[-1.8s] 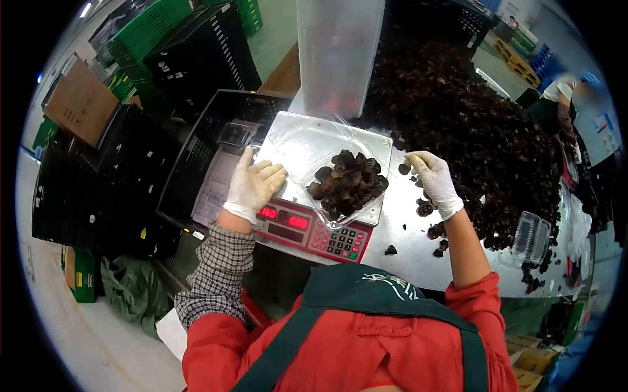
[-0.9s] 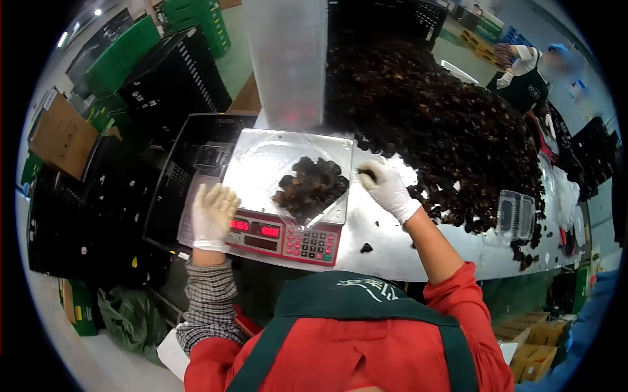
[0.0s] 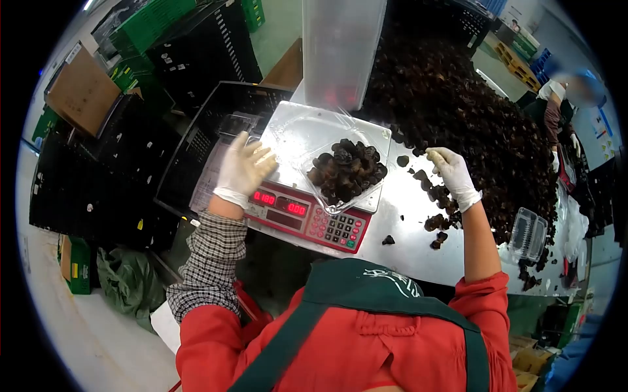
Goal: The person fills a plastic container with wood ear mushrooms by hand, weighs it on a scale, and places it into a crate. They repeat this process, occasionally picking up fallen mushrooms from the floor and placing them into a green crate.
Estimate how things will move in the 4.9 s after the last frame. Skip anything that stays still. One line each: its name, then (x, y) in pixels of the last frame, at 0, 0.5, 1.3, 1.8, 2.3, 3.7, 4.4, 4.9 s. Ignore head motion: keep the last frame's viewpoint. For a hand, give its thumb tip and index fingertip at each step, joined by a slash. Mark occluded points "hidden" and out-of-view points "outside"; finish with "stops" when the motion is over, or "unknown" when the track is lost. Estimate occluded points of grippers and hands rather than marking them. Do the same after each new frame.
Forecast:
clear plastic clamshell container: (339, 166) (339, 166) (345, 170) (250, 131) (218, 156) hidden hidden hidden
clear plastic clamshell container: (528, 234) (528, 234) (528, 234) (528, 234) (528, 234) (528, 234) (548, 216) (411, 122)
left hand: (244, 132)/(260, 145) (269, 132)/(286, 121) (305, 205)/(301, 200) (231, 148)/(236, 135) (211, 154)/(210, 164) (316, 126)/(323, 119) (385, 203)/(385, 192) (319, 215)/(322, 204)
right hand: (430, 151)/(427, 150) (426, 121)/(403, 127) (386, 188)/(390, 185) (266, 171)/(266, 162) (482, 217)/(479, 221) (510, 241)/(520, 237) (548, 218)/(546, 228) (416, 192)/(412, 193)

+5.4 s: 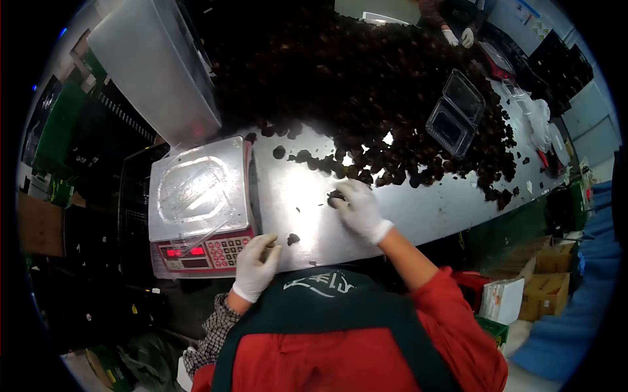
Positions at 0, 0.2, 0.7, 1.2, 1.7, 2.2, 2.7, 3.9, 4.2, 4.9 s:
small wood ear mushroom piece: (292, 239) (296, 238) (330, 200) (328, 202) hidden hidden hidden hidden hidden hidden
left hand: (277, 249)/(274, 237) (301, 239)/(295, 233) (330, 201)/(329, 197) (326, 206)/(325, 197) (359, 163)/(344, 136) (360, 182)/(357, 153) (382, 206)/(387, 180) (337, 234)/(325, 207) (352, 250)/(341, 217) (334, 192)/(328, 186)
right hand: (337, 200)/(337, 186) (373, 216)/(373, 207) (369, 188)/(366, 178) (417, 196)/(412, 190) (392, 162)/(387, 139) (396, 149)/(385, 132) (407, 201)/(393, 188) (370, 217)/(368, 213) (370, 219)/(369, 215) (447, 220)/(448, 214)

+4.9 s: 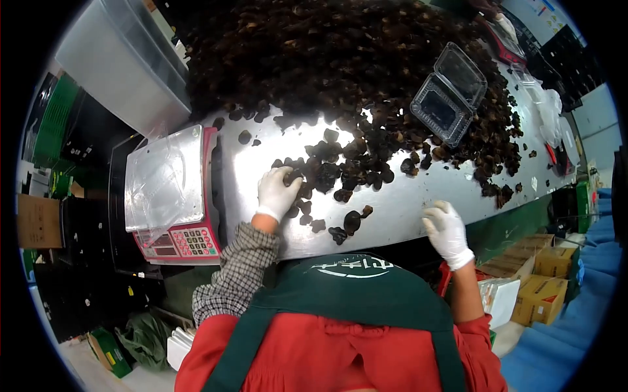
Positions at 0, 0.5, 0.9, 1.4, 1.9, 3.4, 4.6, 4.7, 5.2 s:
left hand: (297, 180)/(291, 174) (384, 169)/(376, 143) (335, 197)/(322, 164) (309, 208)/(294, 175) (332, 156)/(335, 145) (301, 200)/(299, 189) (331, 194)/(325, 161) (324, 210)/(323, 179) (315, 240)/(297, 181)
right hand: (426, 220)/(429, 213) (397, 246)/(397, 239) (361, 187)/(352, 166) (394, 152)/(384, 128) (380, 164)/(370, 154) (396, 187)/(396, 174) (350, 173)/(344, 168) (370, 178)/(365, 172) (379, 233)/(395, 183)

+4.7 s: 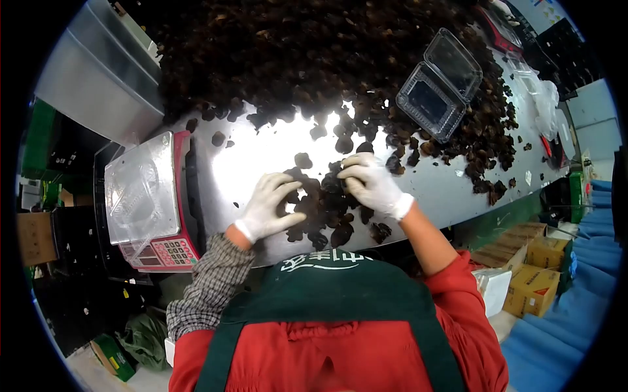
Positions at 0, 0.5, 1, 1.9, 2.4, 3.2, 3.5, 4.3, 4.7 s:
handful of wood ear mushrooms: (322, 206) (321, 205) (317, 207) (324, 219) (329, 219) (96, 201) (128, 211) (136, 217) (136, 217)
left hand: (301, 218)/(298, 185) (294, 246)/(271, 188) (297, 249)/(281, 192) (304, 250)/(319, 195) (314, 230)/(325, 197) (102, 214)/(99, 193) (134, 222)/(112, 197) (89, 252)/(82, 239) (79, 258)/(72, 247)
right hand: (350, 182)/(344, 175) (362, 237)/(378, 186) (348, 214)/(344, 207) (342, 246)/(332, 194) (338, 230)/(330, 198) (105, 213)/(105, 191) (134, 217)/(115, 190) (215, 162)/(208, 147) (125, 220)/(111, 205)

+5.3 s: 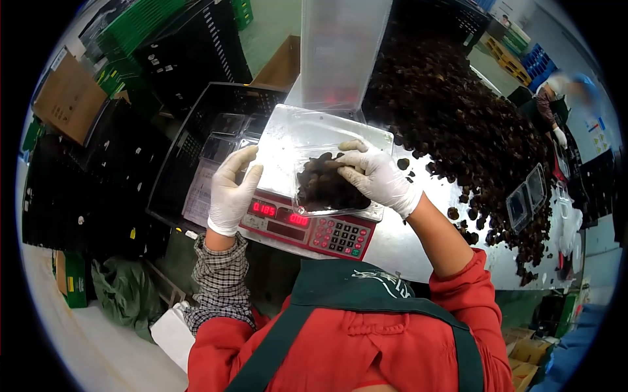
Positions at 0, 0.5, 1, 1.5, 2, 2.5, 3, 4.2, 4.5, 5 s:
clear plastic clamshell container: (334, 176) (334, 176) (334, 176) (334, 176) (334, 176) (334, 176) (332, 169) (336, 182) (339, 180) (223, 148)
handful of wood ear mushrooms: (330, 184) (336, 183) (343, 180) (341, 175) (353, 170) (347, 172) (347, 172) (336, 183) (332, 180) (209, 148)
left hand: (260, 168)/(257, 149) (318, 172)/(318, 147) (312, 172)/(315, 163) (318, 167)/(317, 156) (334, 164)/(336, 154) (285, 143)/(284, 136) (374, 234)/(381, 196) (300, 206)/(295, 198) (299, 214)/(295, 205) (212, 170)/(224, 157)
right hand: (345, 167)/(338, 159) (348, 169)/(348, 181) (379, 165)/(380, 166) (360, 172)/(366, 165) (375, 163)/(372, 164) (402, 141)/(399, 143) (393, 98)/(370, 108) (376, 192)/(381, 200) (379, 200)/(383, 196) (252, 197)/(251, 179)

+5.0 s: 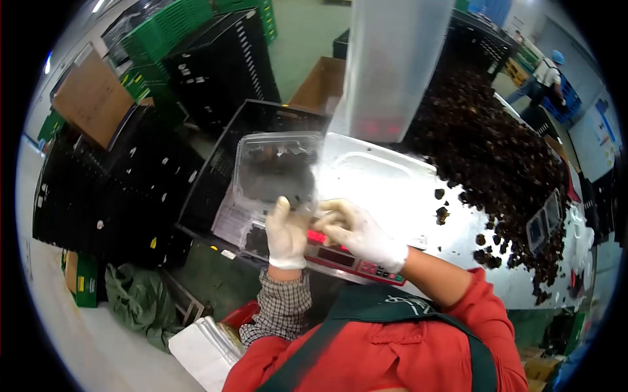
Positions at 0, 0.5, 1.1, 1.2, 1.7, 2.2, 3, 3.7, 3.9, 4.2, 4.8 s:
clear plastic clamshell container: (278, 173) (239, 195) hidden hidden hidden hidden hidden hidden hidden hidden hidden
clear plastic clamshell container: (545, 222) (545, 222) (545, 222) (545, 222) (542, 227) (467, 186) (394, 199) stops
dark wood ear mushroom piece: hidden hidden hidden hidden hidden hidden (506, 242) (516, 244) (536, 287) hidden hidden
small clump of wood ear mushrooms: hidden hidden hidden hidden hidden hidden (476, 255) (476, 255) (476, 255) (472, 251) (465, 242)
dark wood ear mushroom piece: hidden hidden hidden hidden hidden hidden (493, 261) (493, 261) (493, 261) (493, 261) (515, 261)
left hand: (276, 198)/(286, 185) (242, 201)/(248, 203) (230, 178)/(228, 178) (228, 181)/(231, 179) (286, 228)/(282, 217) (462, 278)/(475, 245) (461, 275)/(469, 261) (484, 254)/(484, 241) (487, 256)/(491, 238) (482, 256)/(485, 249) (479, 240)/(483, 234)
right hand: (325, 229)/(320, 211) (500, 249)/(496, 248) (511, 269)/(514, 268) (514, 262)/(518, 260) (527, 247)/(529, 243) (478, 248)/(475, 247) (494, 282)/(503, 273) (515, 244)/(513, 239) (534, 291)/(535, 289) (508, 279)/(513, 269) (525, 257)/(522, 251)

